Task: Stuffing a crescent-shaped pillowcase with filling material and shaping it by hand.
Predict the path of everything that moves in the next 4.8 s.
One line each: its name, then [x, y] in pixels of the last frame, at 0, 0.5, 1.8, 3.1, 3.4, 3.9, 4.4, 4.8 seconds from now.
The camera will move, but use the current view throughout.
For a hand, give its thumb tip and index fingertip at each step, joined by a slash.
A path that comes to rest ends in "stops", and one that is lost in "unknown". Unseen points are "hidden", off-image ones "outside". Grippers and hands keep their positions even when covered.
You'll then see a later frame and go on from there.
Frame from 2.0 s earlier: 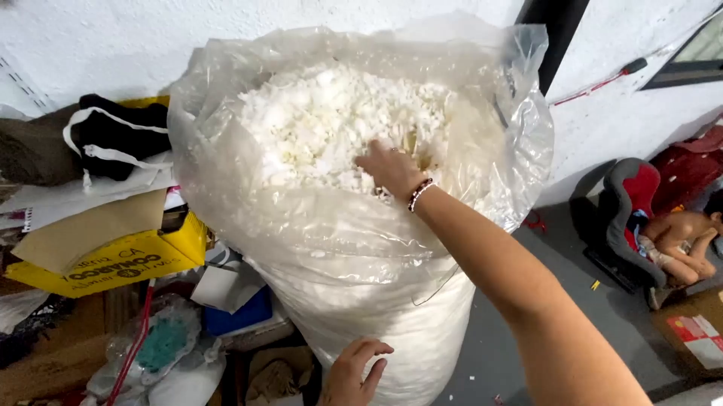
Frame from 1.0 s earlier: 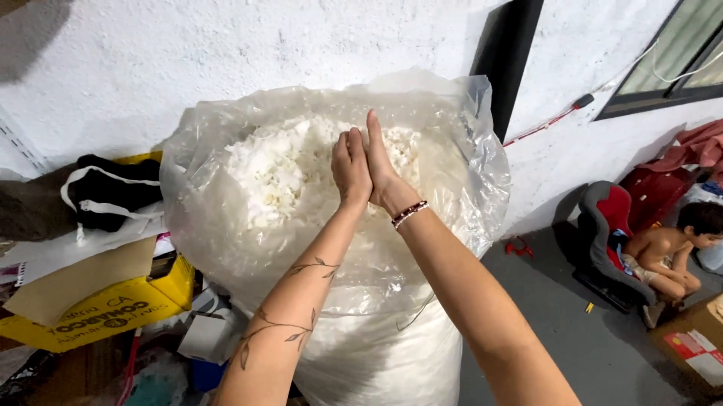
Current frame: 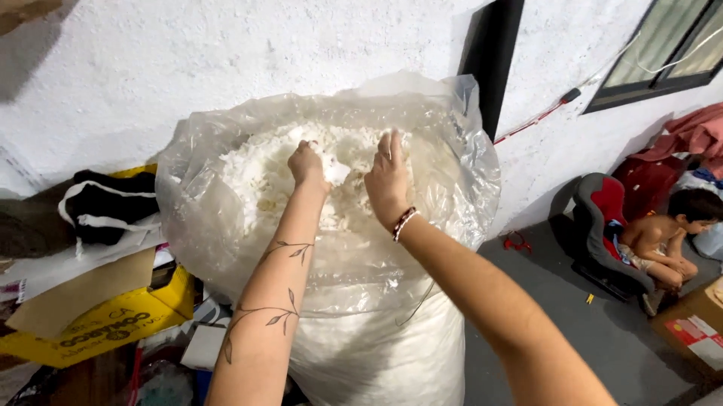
handful of white foam filling: [336, 171] [322, 158] [359, 129] outside outside outside outside outside
left hand: [303, 143]/[319, 145] [319, 150]/[330, 150] [327, 125]/[332, 164] outside outside outside outside outside
right hand: [377, 175]/[382, 165] [351, 184]/[324, 167] [358, 137]/[352, 123] outside outside outside outside outside

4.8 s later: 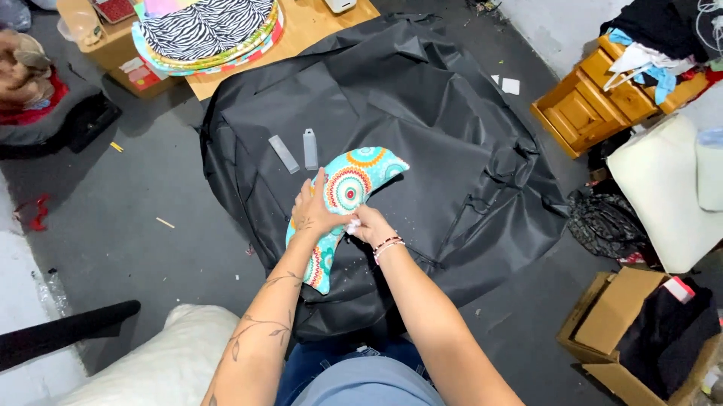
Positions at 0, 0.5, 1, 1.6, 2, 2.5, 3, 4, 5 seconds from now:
turquoise patterned crescent pillowcase: [336, 203] [339, 222] [333, 221] [331, 222] [336, 224] [340, 223] [317, 224] [319, 223] [330, 224]
left hand: [359, 219]/[322, 170] [344, 226]/[317, 209] [337, 234]/[316, 207] [333, 231]/[331, 227] [342, 230]/[345, 221] [343, 229]/[343, 232] [330, 225]/[326, 226] [326, 232]/[323, 235] [330, 242]/[325, 224]
right hand: [350, 212]/[350, 212] [344, 212]/[343, 215] [340, 248]/[333, 213] [332, 233]/[332, 228] [337, 240]/[346, 228] [358, 233]/[359, 215] [354, 287]/[370, 229] [396, 226]/[380, 212] [344, 247]/[339, 221]

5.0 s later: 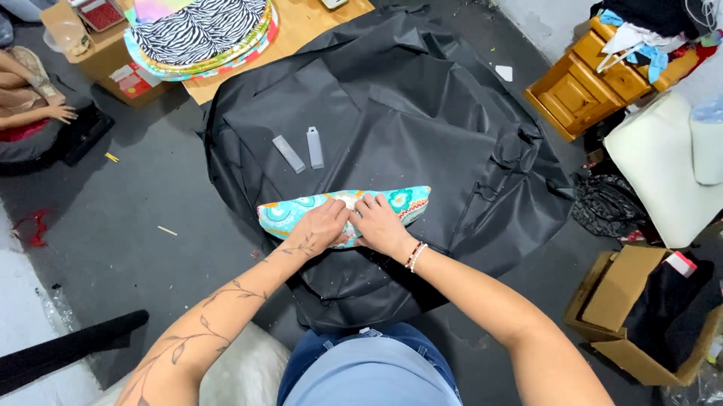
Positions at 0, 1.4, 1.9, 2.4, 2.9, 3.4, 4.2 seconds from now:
left hand: [345, 237]/[339, 219] [347, 229]/[337, 216] [346, 238]/[339, 216] [350, 226]/[351, 207] [361, 230]/[347, 220] [359, 222]/[358, 213] [368, 201]/[363, 195]
right hand: [359, 241]/[353, 215] [349, 226]/[350, 224] [351, 215]/[352, 214] [358, 215]/[358, 214] [366, 223]/[360, 208] [374, 221]/[372, 207] [380, 224]/[381, 213]

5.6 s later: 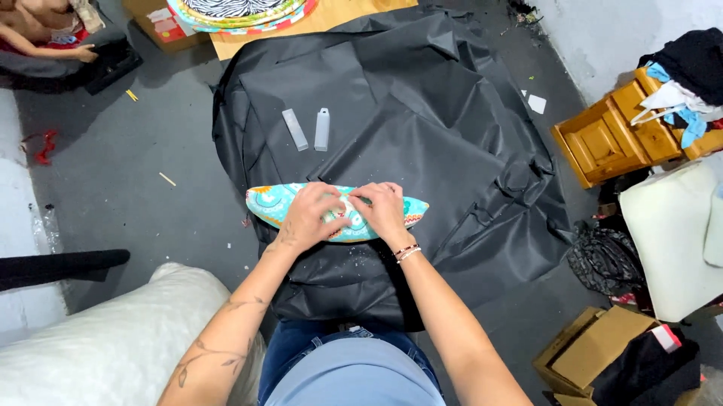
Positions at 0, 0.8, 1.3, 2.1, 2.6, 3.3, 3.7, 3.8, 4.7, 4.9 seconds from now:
left hand: [348, 220]/[342, 210] [347, 221]/[340, 221] [343, 209]/[344, 209] [349, 214]/[347, 209] [347, 215]/[347, 212] [362, 221]/[356, 209] [364, 217]/[361, 209] [362, 216]/[361, 209] [357, 227]/[352, 219] [356, 222]/[349, 220]
right hand: [351, 198]/[350, 196] [353, 205]/[351, 204] [358, 203]/[352, 199] [365, 213]/[368, 211] [361, 212]/[368, 214] [367, 220]/[369, 209] [364, 220]/[370, 208] [364, 219]/[369, 208] [365, 217]/[370, 215] [366, 218]/[370, 216]

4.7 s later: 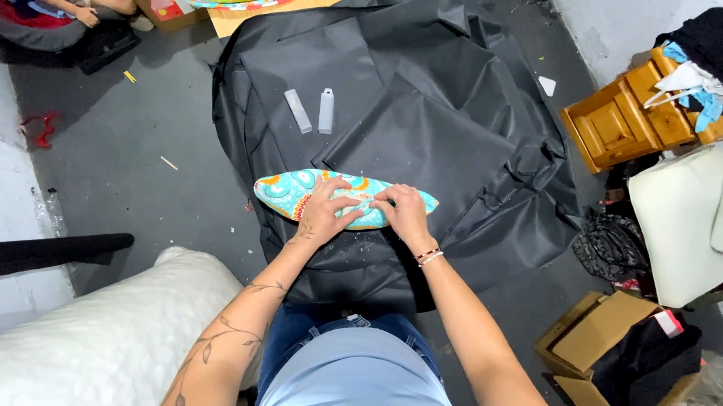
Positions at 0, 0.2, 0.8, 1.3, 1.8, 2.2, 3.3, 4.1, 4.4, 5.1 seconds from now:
left hand: [362, 212]/[357, 204] [361, 207]/[354, 206] [364, 202]/[366, 200] [369, 215]/[365, 196] [382, 208]/[368, 195] [381, 218]/[365, 198] [374, 202]/[366, 196] [369, 203]/[368, 193] [370, 204]/[371, 191] [359, 210]/[359, 198]

